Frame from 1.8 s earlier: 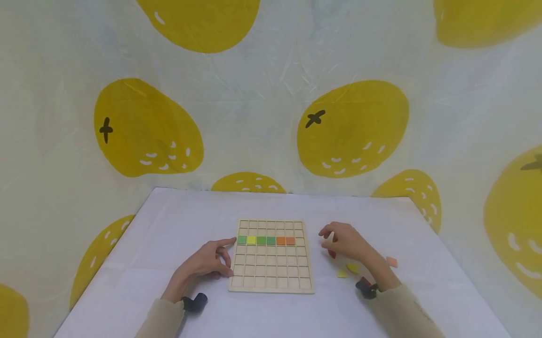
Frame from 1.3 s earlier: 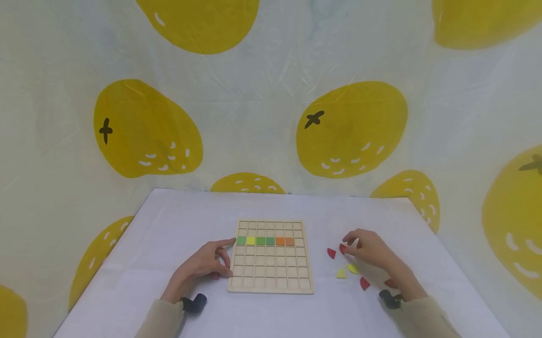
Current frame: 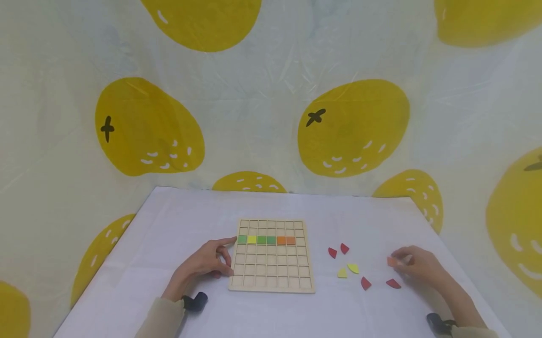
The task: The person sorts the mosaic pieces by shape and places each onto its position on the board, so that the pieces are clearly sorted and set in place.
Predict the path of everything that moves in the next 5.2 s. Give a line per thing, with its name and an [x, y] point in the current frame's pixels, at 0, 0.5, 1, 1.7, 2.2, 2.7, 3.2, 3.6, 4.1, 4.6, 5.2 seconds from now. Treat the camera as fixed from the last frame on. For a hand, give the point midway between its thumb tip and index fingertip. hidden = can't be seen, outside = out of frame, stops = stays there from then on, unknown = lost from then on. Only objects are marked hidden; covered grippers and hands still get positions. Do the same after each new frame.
orange square tile: [392, 261] [392, 261] [389, 259] [375, 254] [365, 251] [354, 246] [344, 241] [334, 238] [325, 236] [314, 237] [307, 241]
right hand: [399, 263] [398, 264] [393, 263] [380, 257] [369, 252] [356, 249] [347, 244] [339, 240] [329, 239] [319, 240] [311, 242]

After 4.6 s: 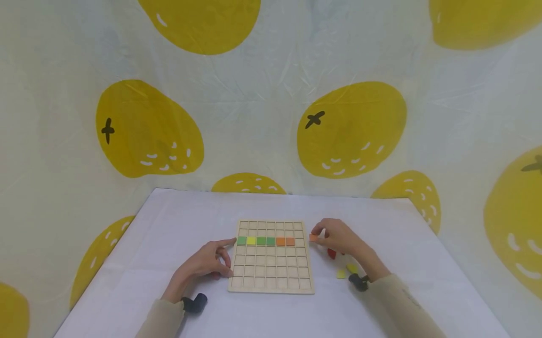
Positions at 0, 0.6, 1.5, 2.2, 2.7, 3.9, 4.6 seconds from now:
orange square tile: [313, 238] [306, 242] [302, 242] stops
right hand: [318, 240] [310, 242] [307, 244] [305, 245] [305, 244] [329, 235] [338, 255]

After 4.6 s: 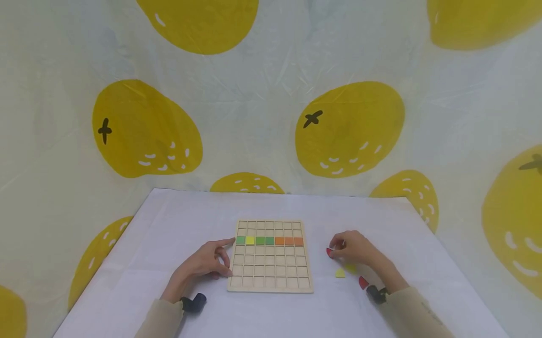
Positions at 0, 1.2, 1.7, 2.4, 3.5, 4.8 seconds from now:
red quarter-circle tile: [329, 252] [328, 250] [328, 247] [324, 243] [299, 242] [266, 244]
right hand: [336, 254] [334, 253] [333, 251] [328, 247] [304, 246] [270, 249]

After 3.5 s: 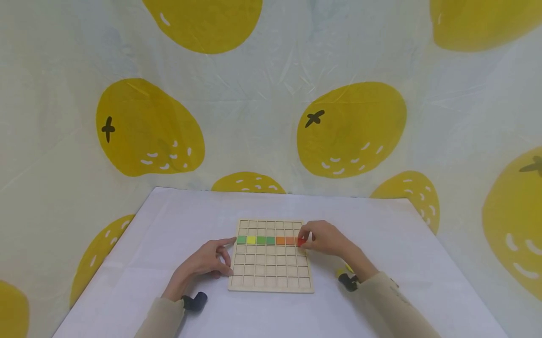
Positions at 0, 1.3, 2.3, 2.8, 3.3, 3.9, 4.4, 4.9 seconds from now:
red quarter-circle tile: [301, 241] [267, 243] [249, 246] [246, 248] [245, 248] [241, 248] stops
right hand: [305, 246] [271, 248] [253, 250] [250, 252] [250, 250] [246, 250] stops

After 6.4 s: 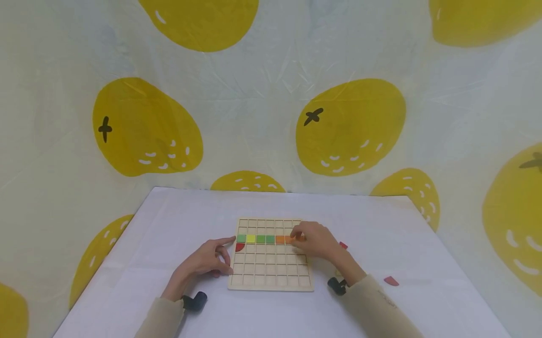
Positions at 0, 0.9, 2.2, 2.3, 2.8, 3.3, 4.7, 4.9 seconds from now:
red quarter-circle tile: [344, 246] hidden [341, 244] [341, 244] [339, 243] [332, 240] [303, 238] [300, 238]
right hand: [297, 243] [340, 246] [346, 249] [347, 250] [344, 249] [336, 245] [309, 241] [305, 242]

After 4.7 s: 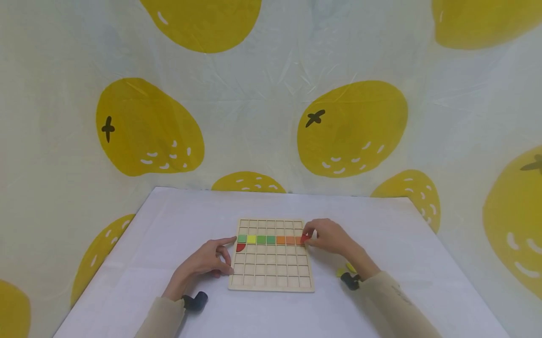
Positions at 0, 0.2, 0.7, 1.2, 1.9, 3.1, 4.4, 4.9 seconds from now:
red quarter-circle tile: [304, 238] [301, 239] [294, 240] [285, 239] [270, 240] [257, 247] [252, 247] [250, 247]
right hand: [310, 242] [306, 243] [298, 244] [290, 243] [274, 246] [262, 250] [256, 249] [254, 249]

